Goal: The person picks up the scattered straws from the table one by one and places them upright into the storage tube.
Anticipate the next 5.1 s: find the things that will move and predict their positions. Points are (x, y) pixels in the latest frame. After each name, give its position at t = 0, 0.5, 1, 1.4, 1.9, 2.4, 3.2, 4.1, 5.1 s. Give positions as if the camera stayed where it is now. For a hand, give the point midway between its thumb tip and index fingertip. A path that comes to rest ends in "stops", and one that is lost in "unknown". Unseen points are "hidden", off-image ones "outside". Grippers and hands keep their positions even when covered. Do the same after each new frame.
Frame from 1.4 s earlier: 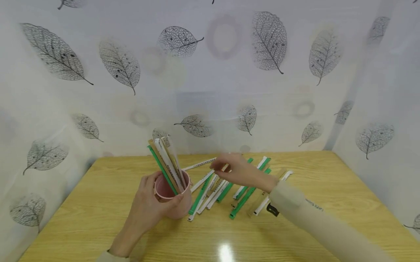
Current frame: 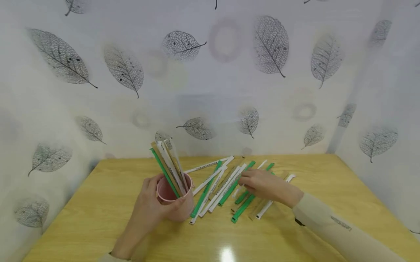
white paper-wrapped straw: (251, 178) (238, 167) (222, 157) (207, 148) (193, 143) (185, 155) (181, 167) stops
right hand: (243, 187) (233, 167) (221, 142) (212, 128) (198, 125) (185, 138) (184, 162) (217, 181) (234, 196)

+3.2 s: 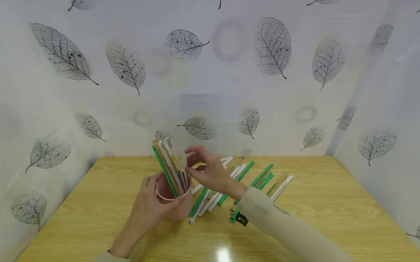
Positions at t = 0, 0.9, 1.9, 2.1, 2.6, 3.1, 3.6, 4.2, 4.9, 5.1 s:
green paper-wrapped straw: (238, 180) (238, 180) (237, 189) (234, 186) (230, 172) (226, 158) (209, 141) (191, 143) (185, 163) (185, 166)
right hand: (185, 161) (217, 181) (234, 196) (231, 194) (227, 174) (222, 147) (211, 128) (193, 127) (184, 155) (184, 161)

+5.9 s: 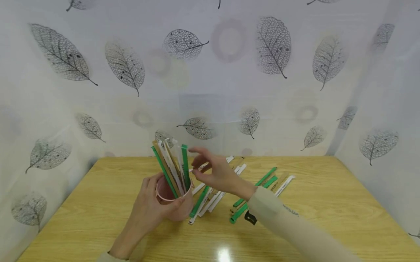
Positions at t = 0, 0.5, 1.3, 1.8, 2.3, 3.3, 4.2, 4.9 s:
green paper-wrapped straw: (262, 180) (262, 180) (255, 188) (247, 186) (239, 166) (207, 137) (189, 150) (185, 165)
right hand: (192, 163) (238, 187) (250, 197) (243, 188) (234, 166) (209, 122) (188, 136) (184, 159)

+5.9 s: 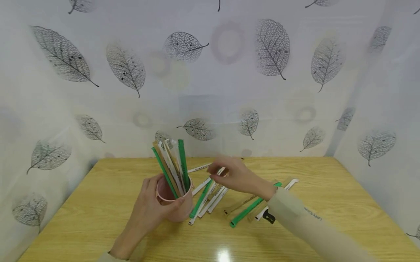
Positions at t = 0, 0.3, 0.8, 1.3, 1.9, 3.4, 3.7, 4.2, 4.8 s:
brown paper-wrapped straw: (249, 199) (249, 199) (248, 198) (246, 196) (237, 172) (191, 145) (184, 152) (185, 162) (185, 167)
right hand: (210, 176) (233, 192) (245, 201) (242, 198) (235, 174) (192, 137) (184, 145) (185, 158) (185, 167)

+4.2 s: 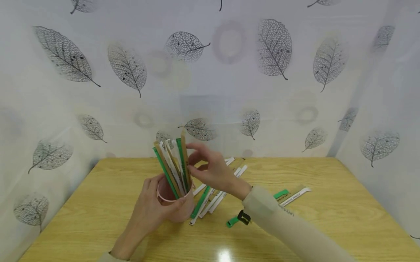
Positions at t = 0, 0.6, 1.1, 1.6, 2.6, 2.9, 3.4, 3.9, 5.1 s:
green paper-wrapped straw: (277, 196) (277, 196) (277, 196) (277, 196) (277, 196) (257, 208) (256, 204) (253, 198) (228, 159)
right hand: (186, 158) (186, 167) (186, 170) (193, 169) (249, 203) (253, 208) (250, 207) (250, 202) (226, 158)

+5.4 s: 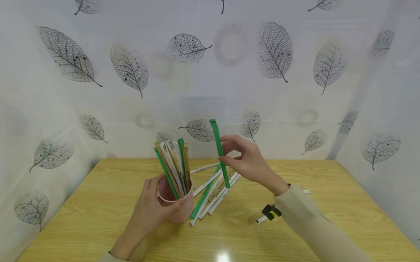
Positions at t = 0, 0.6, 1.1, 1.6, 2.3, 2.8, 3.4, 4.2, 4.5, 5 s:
green paper-wrapped straw: (220, 154) (202, 143) (191, 149) (188, 153) (188, 168) (186, 169) stops
brown paper-wrapped straw: (258, 215) (258, 215) (258, 215) (258, 215) (258, 215) (258, 215) (258, 215) (273, 206) (266, 206) (259, 181)
white paper-wrapped straw: (264, 218) (264, 218) (264, 218) (264, 218) (264, 218) (264, 218) (264, 218) (275, 209) (271, 208) (267, 207)
right hand: (219, 151) (202, 140) (191, 146) (187, 151) (186, 172) (185, 176) (227, 189) (272, 210) (266, 205) (259, 182)

